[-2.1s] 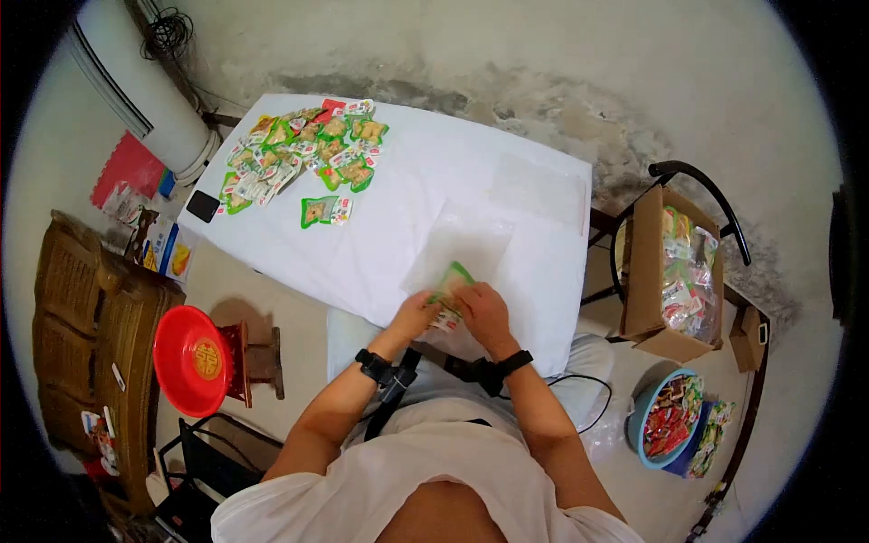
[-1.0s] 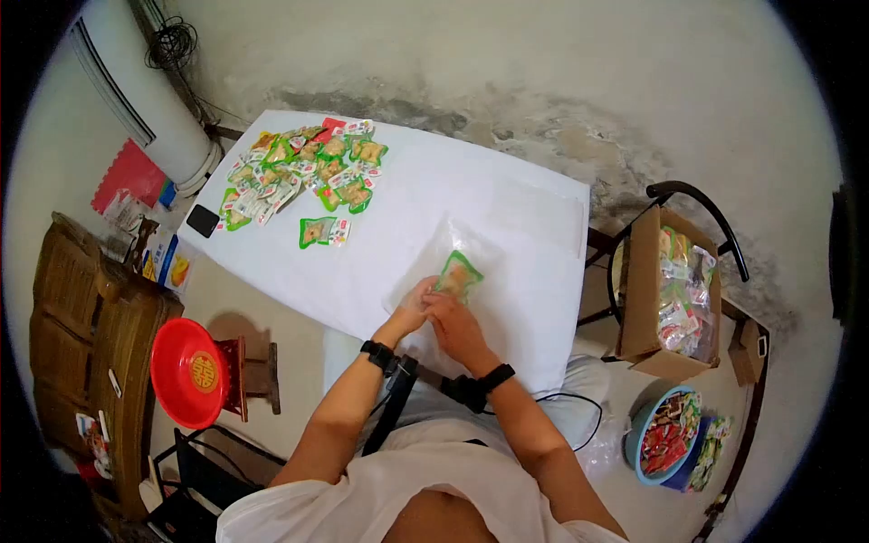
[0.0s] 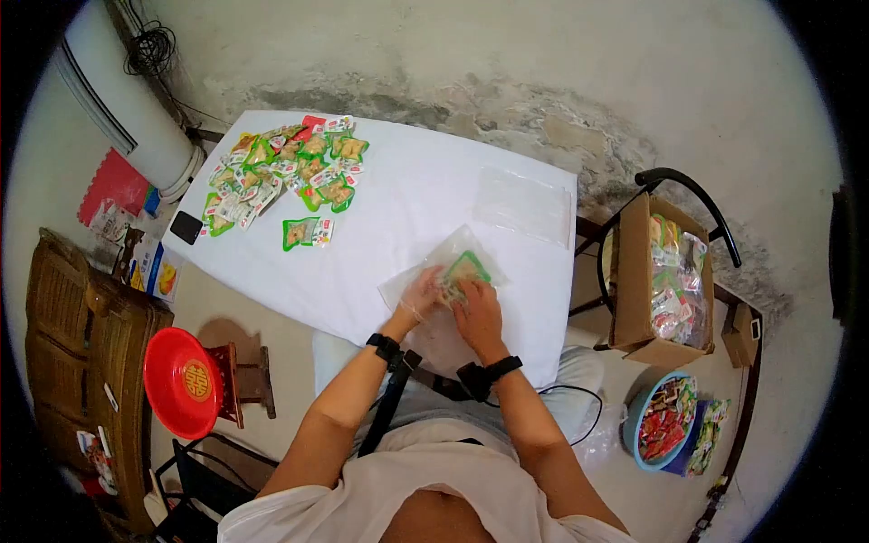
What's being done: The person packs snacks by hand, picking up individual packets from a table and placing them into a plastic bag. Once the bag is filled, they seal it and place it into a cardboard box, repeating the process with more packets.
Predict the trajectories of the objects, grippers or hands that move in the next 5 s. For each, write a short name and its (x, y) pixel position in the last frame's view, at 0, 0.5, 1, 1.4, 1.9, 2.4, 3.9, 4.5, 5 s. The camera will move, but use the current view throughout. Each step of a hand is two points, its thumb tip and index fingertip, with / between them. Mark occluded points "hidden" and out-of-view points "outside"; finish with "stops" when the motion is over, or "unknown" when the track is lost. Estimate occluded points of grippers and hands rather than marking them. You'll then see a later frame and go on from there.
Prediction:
clear plastic bag: (441, 292) (440, 295) (459, 300) (461, 317) (459, 291) (448, 293) (449, 278) (461, 291) (461, 291)
green snack packet: (463, 277) (466, 270) (480, 265) (460, 274) (477, 266) stops
pink and white snack packet: (259, 201) (259, 201) (259, 201) (259, 201) (259, 201) (259, 201) (259, 201) (244, 241) (352, 276)
left hand: (441, 289)/(441, 268) (436, 300)/(429, 274) (438, 307)/(446, 287) (438, 319)/(446, 303) (350, 409)/(405, 407) (265, 507)/(319, 542) (254, 230)/(252, 217) (229, 268)/(223, 247) (338, 296)/(323, 268)
right hand: (459, 300)/(463, 276) (448, 292)/(448, 277) (457, 291)/(455, 279) (470, 283)/(469, 275) (461, 305)/(461, 291) (457, 307)/(454, 296) (444, 333)/(445, 311) (468, 327)/(462, 315) (463, 341)/(465, 322)

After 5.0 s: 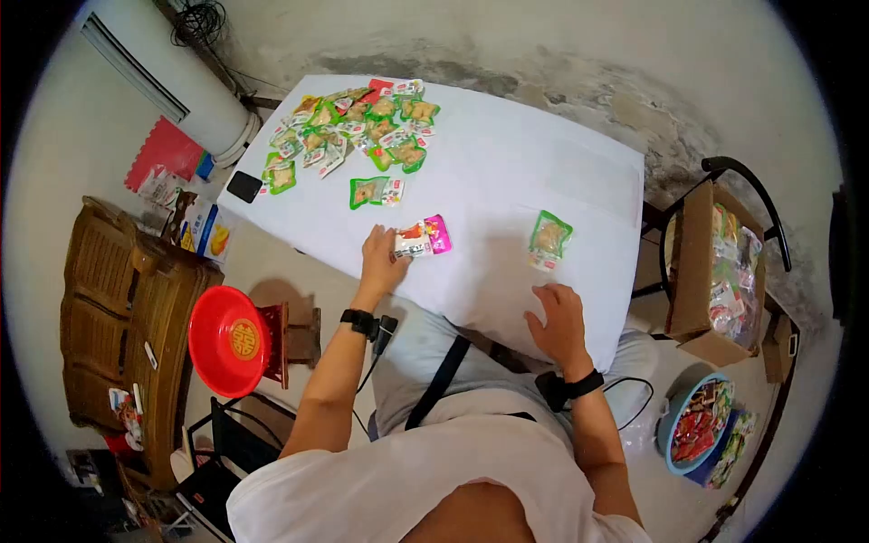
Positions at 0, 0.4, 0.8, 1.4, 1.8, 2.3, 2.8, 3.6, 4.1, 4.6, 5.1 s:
pink and white snack packet: (422, 238) (427, 237) (495, 282) (579, 298) (553, 356) (551, 320) (523, 262) (512, 246) stops
left hand: (405, 257)/(391, 227) (410, 258)/(402, 226) (458, 283)/(477, 246) (506, 298)/(510, 265) (521, 290)/(521, 285) (533, 303)/(535, 297) (532, 310)/(538, 301) (490, 293)/(493, 284) (393, 217)/(382, 196) (402, 164)/(394, 152) (427, 135)/(415, 130)
right hand: (534, 310)/(538, 290) (528, 308)/(534, 290) (520, 285)/(525, 261) (595, 309)/(587, 300) (576, 350)/(567, 341) (559, 323)/(552, 319) (530, 278)/(524, 270) (526, 283)/(529, 268) (531, 323)/(526, 316) (546, 313)/(536, 312) (549, 298)/(539, 293)

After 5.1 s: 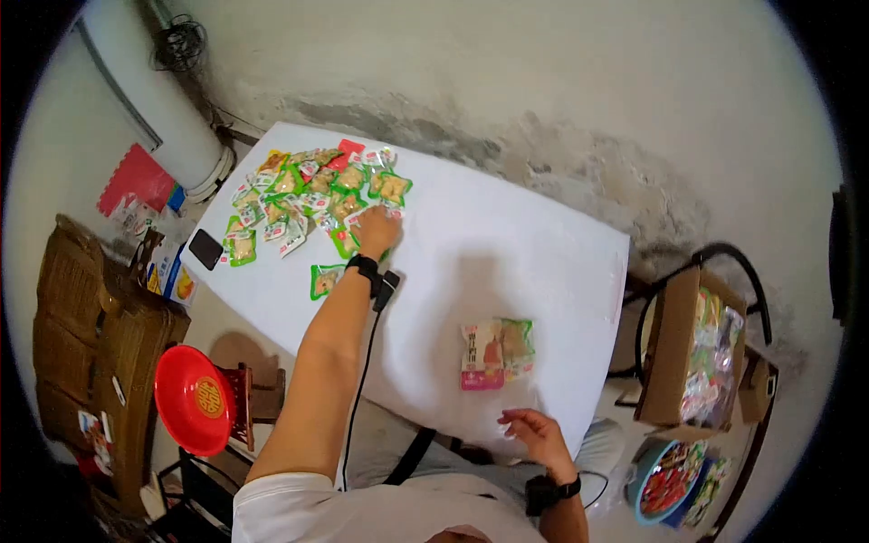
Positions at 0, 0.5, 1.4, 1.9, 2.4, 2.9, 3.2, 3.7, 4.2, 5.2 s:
green snack packet: (379, 225) (476, 342) (511, 461) (488, 386) (490, 353) (489, 343) (488, 347) stops
lime green snack packet: (344, 240) (344, 240) (344, 240) (344, 240) (344, 240) (344, 240) (344, 240) (346, 241) (337, 242) (523, 446)
left hand: (397, 215)/(384, 206) (447, 388)/(464, 372) (489, 422)/(496, 407) (487, 419)/(499, 411) (491, 421)/(505, 414) (491, 420)/(506, 408) (491, 415)/(495, 407) (335, 237)/(344, 237) (319, 263)/(319, 250) (495, 417)/(507, 402)
right hand: (513, 419)/(504, 411) (508, 413)/(503, 385) (515, 467)/(519, 448) (495, 405)/(490, 397) (498, 379)/(503, 363) (507, 368)/(498, 358) (496, 378)/(490, 361) (509, 410)/(505, 397) (509, 413)/(501, 406) (543, 451)/(540, 440)

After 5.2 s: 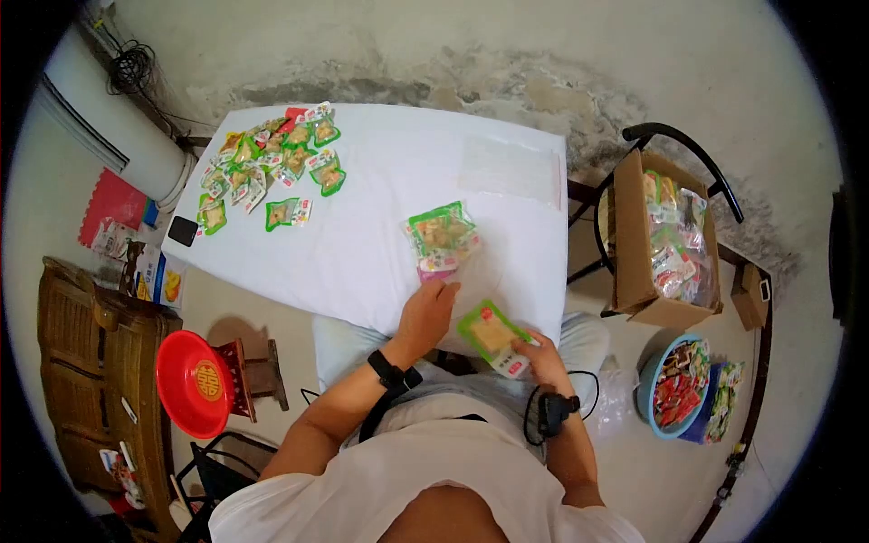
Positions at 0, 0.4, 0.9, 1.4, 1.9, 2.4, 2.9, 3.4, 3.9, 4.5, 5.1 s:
lime green snack packet: (494, 338) (449, 256) (458, 243) (457, 236) stops
pink and white snack packet: (255, 191) (255, 191) (255, 191) (255, 191) (255, 191) (255, 191) (250, 190) (239, 224) (324, 250) (335, 243) (337, 234)
left hand: (451, 301)/(457, 280) (453, 295)/(463, 284) (453, 297)/(465, 285) (457, 296)/(474, 279) (451, 305)/(468, 280) (278, 216)/(269, 207) (259, 213)/(256, 208) (235, 247)/(232, 228) (290, 259)/(288, 246) (311, 246)/(312, 238) (317, 233)/(320, 225)
right hand: (514, 337)/(510, 328) (467, 272)/(457, 265) (458, 261)/(452, 251) (456, 275)/(454, 268) (473, 257)/(460, 248) (492, 293)/(484, 281) (478, 294)/(470, 288) (478, 298)/(468, 293) (500, 307)/(488, 301) (496, 308)/(484, 305) (493, 296)/(488, 303)

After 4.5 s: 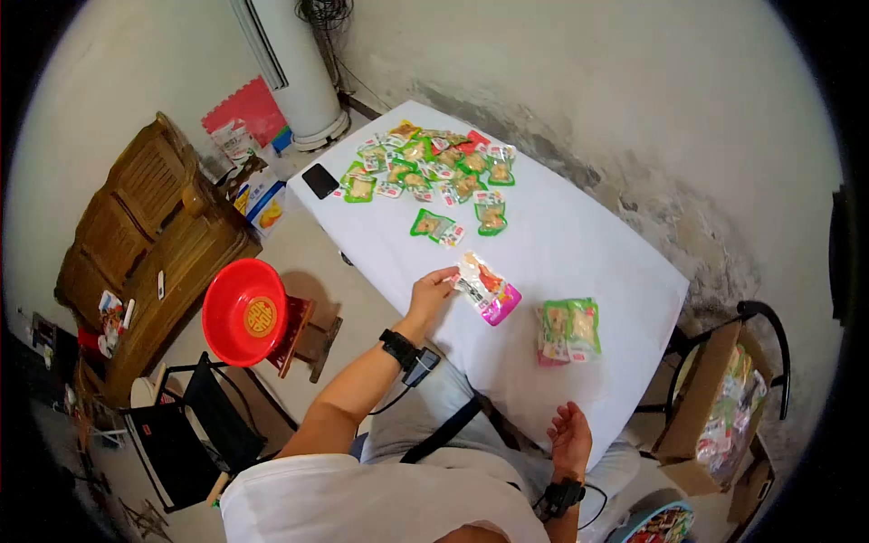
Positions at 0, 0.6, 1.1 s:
pink and white snack packet: (485, 288) (483, 278) (475, 271)
left hand: (455, 276)/(457, 267) (459, 264)/(465, 257) (373, 187)/(377, 185)
right hand: (580, 410)/(570, 401) (582, 398)/(574, 401) (514, 372)/(518, 358)

